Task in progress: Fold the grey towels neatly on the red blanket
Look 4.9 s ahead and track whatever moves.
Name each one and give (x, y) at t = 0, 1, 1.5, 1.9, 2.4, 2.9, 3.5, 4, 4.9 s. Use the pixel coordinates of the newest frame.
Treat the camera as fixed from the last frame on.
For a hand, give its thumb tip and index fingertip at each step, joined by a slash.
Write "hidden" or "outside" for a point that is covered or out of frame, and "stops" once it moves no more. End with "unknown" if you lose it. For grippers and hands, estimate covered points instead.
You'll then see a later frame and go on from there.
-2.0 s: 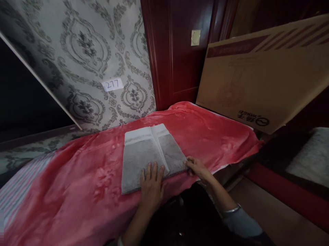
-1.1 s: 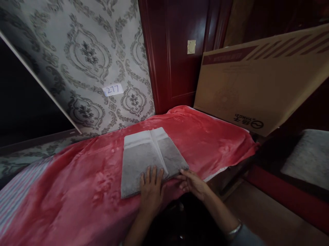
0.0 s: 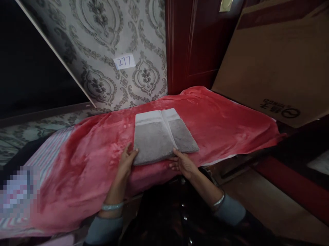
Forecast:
right hand: (171, 148)/(172, 153) (177, 157)/(174, 160) (175, 162)/(168, 153) (176, 162)/(170, 152) (173, 164)/(166, 153) (173, 163)/(167, 155) (170, 158)/(161, 153) (153, 153)/(153, 140) (154, 149)/(154, 142)

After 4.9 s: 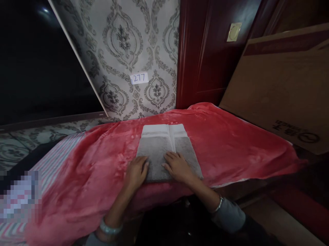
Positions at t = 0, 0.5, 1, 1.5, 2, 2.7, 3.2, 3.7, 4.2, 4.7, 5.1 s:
left hand: (147, 162)/(149, 157) (155, 148)/(154, 139) (159, 149)/(155, 139) (156, 163)/(155, 150) (143, 168)/(143, 159) (141, 169)/(139, 159) (140, 169)/(138, 159) (140, 169)/(137, 159) (140, 169)/(136, 159) (140, 169)/(136, 159) (137, 166)/(133, 157)
right hand: (162, 163)/(162, 155) (157, 149)/(159, 139) (160, 151)/(163, 141) (170, 164)/(167, 152) (178, 174)/(172, 164) (180, 182)/(172, 167) (181, 180)/(173, 167) (183, 179)/(173, 169) (182, 178)/(172, 168) (181, 178)/(173, 170) (178, 175)/(170, 169)

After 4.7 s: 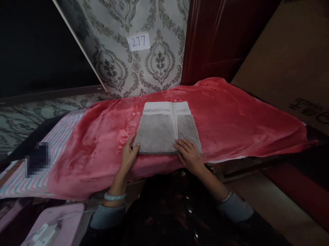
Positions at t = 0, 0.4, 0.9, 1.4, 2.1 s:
grey towel with a white band: (167, 126) (166, 126) (164, 127) (163, 126) (143, 146)
left hand: (139, 143)/(136, 134) (136, 140)/(132, 132) (143, 152)/(140, 141) (162, 150)/(166, 146) (116, 163)/(123, 157)
right hand: (179, 152)/(172, 145) (177, 149)/(169, 144) (171, 154)/(166, 150) (170, 151)/(166, 150) (186, 132)/(176, 122)

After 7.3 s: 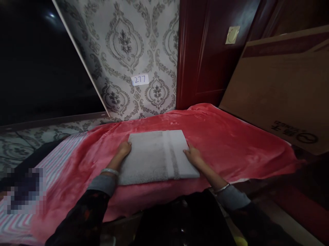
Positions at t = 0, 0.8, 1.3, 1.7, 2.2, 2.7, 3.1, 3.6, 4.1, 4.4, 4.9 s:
right hand: (183, 151)/(184, 143) (162, 173)/(161, 156) (171, 175)/(166, 161) (167, 170)/(164, 156) (168, 171)/(164, 157) (169, 167)/(165, 156) (166, 154)/(166, 144) (166, 154)/(166, 145) (164, 151)/(164, 143) (151, 147)/(149, 140) (151, 141)/(151, 135)

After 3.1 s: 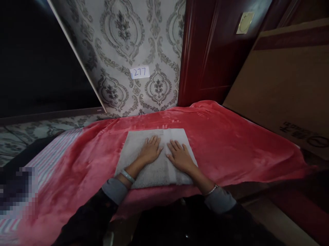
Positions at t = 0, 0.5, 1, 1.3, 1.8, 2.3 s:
left hand: (161, 148)/(160, 139) (147, 148)/(144, 139) (141, 158)/(136, 148) (159, 180)/(158, 164) (161, 187)/(162, 171) (143, 182)/(143, 169)
right hand: (167, 154)/(167, 144) (167, 155)/(167, 144) (165, 151)/(165, 142) (151, 146)/(149, 139) (151, 140)/(151, 133) (130, 150)/(129, 142)

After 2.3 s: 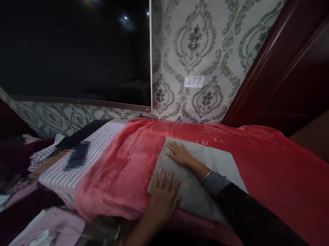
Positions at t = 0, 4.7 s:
left hand: (177, 194)/(180, 179) (173, 154)/(168, 153)
right hand: (167, 153)/(166, 144) (236, 171)/(236, 168)

